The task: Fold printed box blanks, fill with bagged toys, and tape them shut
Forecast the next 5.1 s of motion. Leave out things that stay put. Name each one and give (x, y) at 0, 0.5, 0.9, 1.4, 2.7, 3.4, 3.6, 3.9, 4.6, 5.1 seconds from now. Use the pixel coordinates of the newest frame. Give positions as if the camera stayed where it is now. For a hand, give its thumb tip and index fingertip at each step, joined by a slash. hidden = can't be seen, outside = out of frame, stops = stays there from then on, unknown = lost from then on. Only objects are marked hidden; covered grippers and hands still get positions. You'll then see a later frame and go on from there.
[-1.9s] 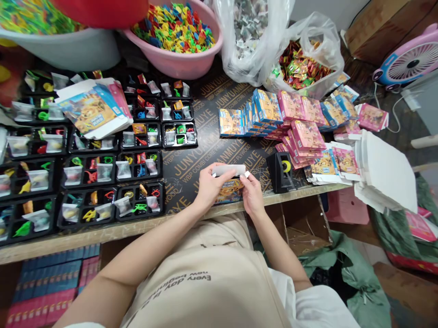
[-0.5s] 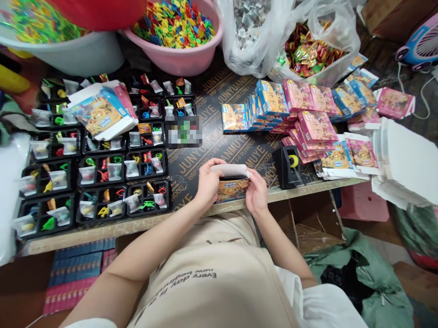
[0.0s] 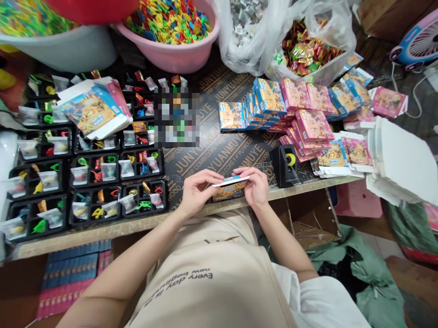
blue printed toy box: (229, 189) (232, 188) (246, 188) (245, 178) (246, 174) (232, 107) stops
blue printed toy box: (92, 110) (92, 110) (92, 110) (92, 110) (92, 110) (92, 110) (92, 110) (85, 104) (218, 173) (218, 176)
left hand: (222, 186)/(223, 183) (222, 187)/(223, 188) (235, 187)/(240, 187) (238, 180)/(255, 178) (243, 178)/(250, 173) (233, 129)/(241, 128) (171, 109)/(168, 101) (112, 116)/(79, 115) (213, 190)/(218, 173) (220, 188)/(226, 175)
right hand: (247, 173)/(243, 177) (241, 179)/(240, 179) (261, 184)/(261, 179) (298, 179)/(297, 179) (254, 176)/(243, 181) (249, 176)/(246, 185) (248, 177)/(246, 184) (246, 176)/(245, 184) (215, 171)/(231, 163) (231, 178)/(229, 161)

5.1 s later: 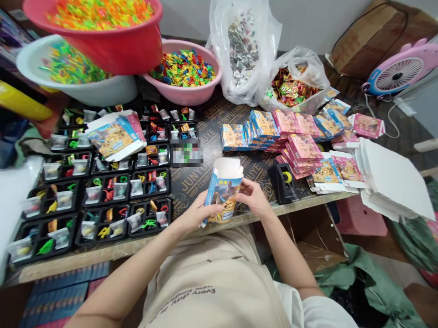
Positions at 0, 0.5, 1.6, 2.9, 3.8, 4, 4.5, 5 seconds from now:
blue printed toy box: (223, 193) (229, 191) (239, 188) (241, 189) (222, 195) (216, 190) (211, 195) (200, 195)
black plastic tray of toys: (186, 153) (186, 153) (186, 153) (186, 153) (186, 153) (186, 153) (186, 157) (236, 172)
left hand: (224, 205)/(229, 193) (221, 191)/(227, 188) (223, 195)/(234, 193) (231, 191)/(244, 184) (213, 206)/(223, 209) (226, 204)/(227, 191) (219, 209)/(221, 181) (202, 208)/(211, 181)
right hand: (234, 196)/(232, 180) (245, 186)/(236, 185) (302, 194)/(299, 186) (261, 203)/(253, 197) (248, 173)/(248, 171) (206, 169)/(207, 149) (193, 169)/(184, 147) (239, 186)/(235, 161)

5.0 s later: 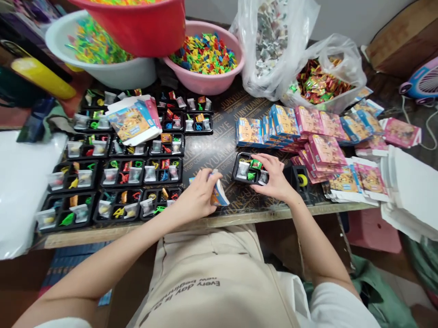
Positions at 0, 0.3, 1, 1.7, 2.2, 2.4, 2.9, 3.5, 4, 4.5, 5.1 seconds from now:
blue printed toy box: (213, 190) (224, 191) (231, 192) (250, 198) (248, 198) (250, 200) (250, 201) (272, 197) (269, 199) (271, 198) (266, 196)
black plastic tray of toys: (251, 170) (251, 189) (252, 188) (246, 190) hidden hidden hidden hidden hidden hidden hidden
left hand: (212, 202)/(225, 176) (224, 204)/(230, 172) (234, 205)/(236, 174) (239, 192)/(244, 190) (238, 193)/(237, 187) (239, 198)/(239, 198) (236, 200)/(237, 202) (252, 195)/(262, 193) (249, 197)/(261, 199) (252, 196)/(263, 193) (257, 195)/(261, 194)
right hand: (252, 185)/(250, 158) (252, 203)/(248, 177) (256, 187)/(257, 172) (251, 184)/(255, 186) (258, 190)/(257, 185) (264, 189)/(257, 192) (257, 194)/(256, 193) (315, 202)/(314, 199) (316, 208)/(313, 213) (287, 208)/(280, 201) (263, 198)/(259, 204)

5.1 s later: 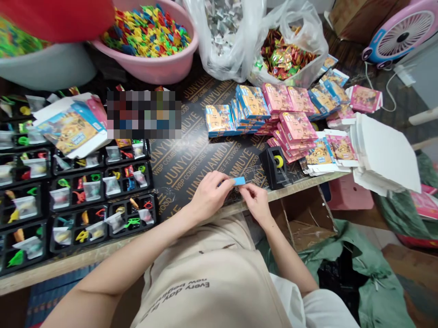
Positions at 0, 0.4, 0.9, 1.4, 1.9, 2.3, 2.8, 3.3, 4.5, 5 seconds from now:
blue printed toy box: (235, 186) (220, 115) stops
blue printed toy box: (70, 128) (70, 128) (65, 119) (66, 125) (55, 124) (185, 181) (213, 190) (216, 183) (221, 184) (216, 185)
left hand: (231, 185)/(235, 183) (222, 129)/(230, 127) (100, 122)/(56, 108) (90, 136)/(42, 126) (69, 132)/(19, 119) (175, 181)/(174, 162) (214, 213)/(224, 179) (218, 192)/(220, 187) (206, 179)/(214, 179) (212, 182)/(216, 178)
right hand: (240, 187)/(238, 193) (242, 183)/(242, 188) (240, 185)/(242, 187) (240, 185)/(242, 188) (241, 186)/(242, 188) (220, 178)/(224, 163) (220, 192)/(228, 173) (224, 187)/(227, 174) (224, 187)/(225, 180) (237, 176)/(234, 176)

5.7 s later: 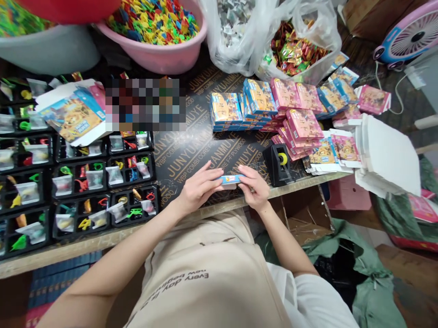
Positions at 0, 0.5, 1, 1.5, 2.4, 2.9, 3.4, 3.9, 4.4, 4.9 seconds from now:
blue printed toy box: (229, 181) (237, 180) (238, 180) (237, 180) (231, 174) (226, 196) (117, 200) (68, 207) (165, 187) (209, 185)
black plastic tray of toys: (129, 170) (129, 170) (129, 170) (129, 170) (129, 170) (129, 170) (129, 170) (128, 169) (195, 180) (235, 176)
left hand: (222, 188)/(223, 185) (227, 184)/(243, 181) (231, 182)/(243, 179) (225, 180)/(241, 172) (228, 171)/(228, 165) (239, 205)/(236, 174) (141, 211)/(104, 163) (101, 213)/(47, 182) (177, 203)/(171, 162) (219, 198)/(220, 162)
right hand: (237, 186)/(235, 180) (293, 178)/(292, 177) (296, 184)/(294, 189) (296, 185)/(294, 184) (239, 187)/(248, 176) (246, 194)/(233, 187) (158, 179)/(146, 150) (144, 181)/(121, 155) (200, 195)/(178, 167) (238, 174)/(238, 155)

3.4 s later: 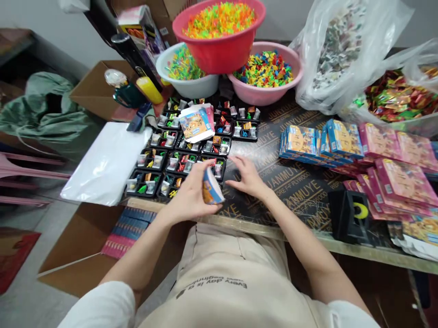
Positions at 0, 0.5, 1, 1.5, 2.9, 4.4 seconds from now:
blue printed toy box: (211, 188) (176, 179) (234, 191) (270, 204) (284, 215) (308, 216)
black plastic tray of toys: (212, 167) (209, 166) (260, 195) (300, 207) hidden hidden
left hand: (218, 202)/(216, 160) (187, 191)/(175, 160) (237, 208)/(246, 173) (274, 221)/(288, 188) (278, 203)/(280, 200) (300, 209)/(311, 212)
right hand: (227, 182)/(228, 157) (215, 179)/(209, 155) (259, 210)/(251, 179) (306, 206)/(306, 188) (300, 207)/(299, 204) (366, 238)/(363, 237)

